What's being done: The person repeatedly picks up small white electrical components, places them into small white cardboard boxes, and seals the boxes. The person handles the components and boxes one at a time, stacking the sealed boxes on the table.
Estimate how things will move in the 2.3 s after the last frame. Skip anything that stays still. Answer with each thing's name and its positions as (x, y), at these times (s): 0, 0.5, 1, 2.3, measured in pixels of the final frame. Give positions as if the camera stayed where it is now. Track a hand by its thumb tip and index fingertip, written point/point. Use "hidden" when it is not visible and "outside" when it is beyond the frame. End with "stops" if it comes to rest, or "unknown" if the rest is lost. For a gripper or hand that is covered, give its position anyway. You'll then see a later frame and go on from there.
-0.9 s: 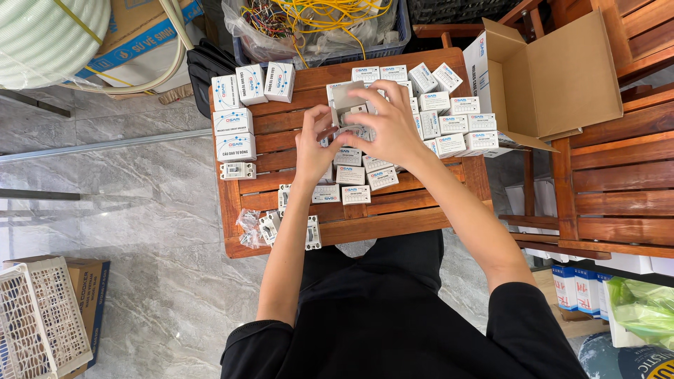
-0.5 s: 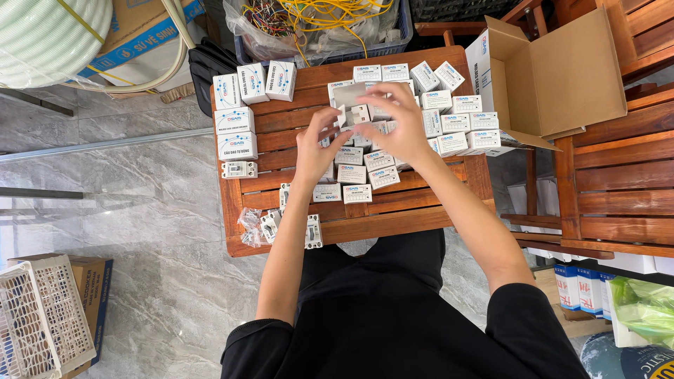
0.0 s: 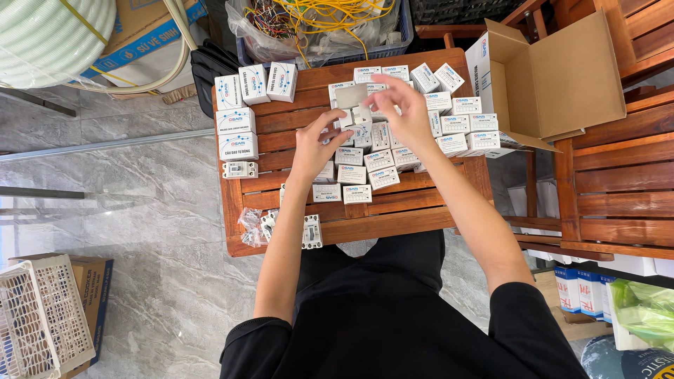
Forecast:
right hand: (372, 96)/(365, 79) (364, 112)/(362, 99) (367, 122)/(366, 115) (368, 126)/(368, 122)

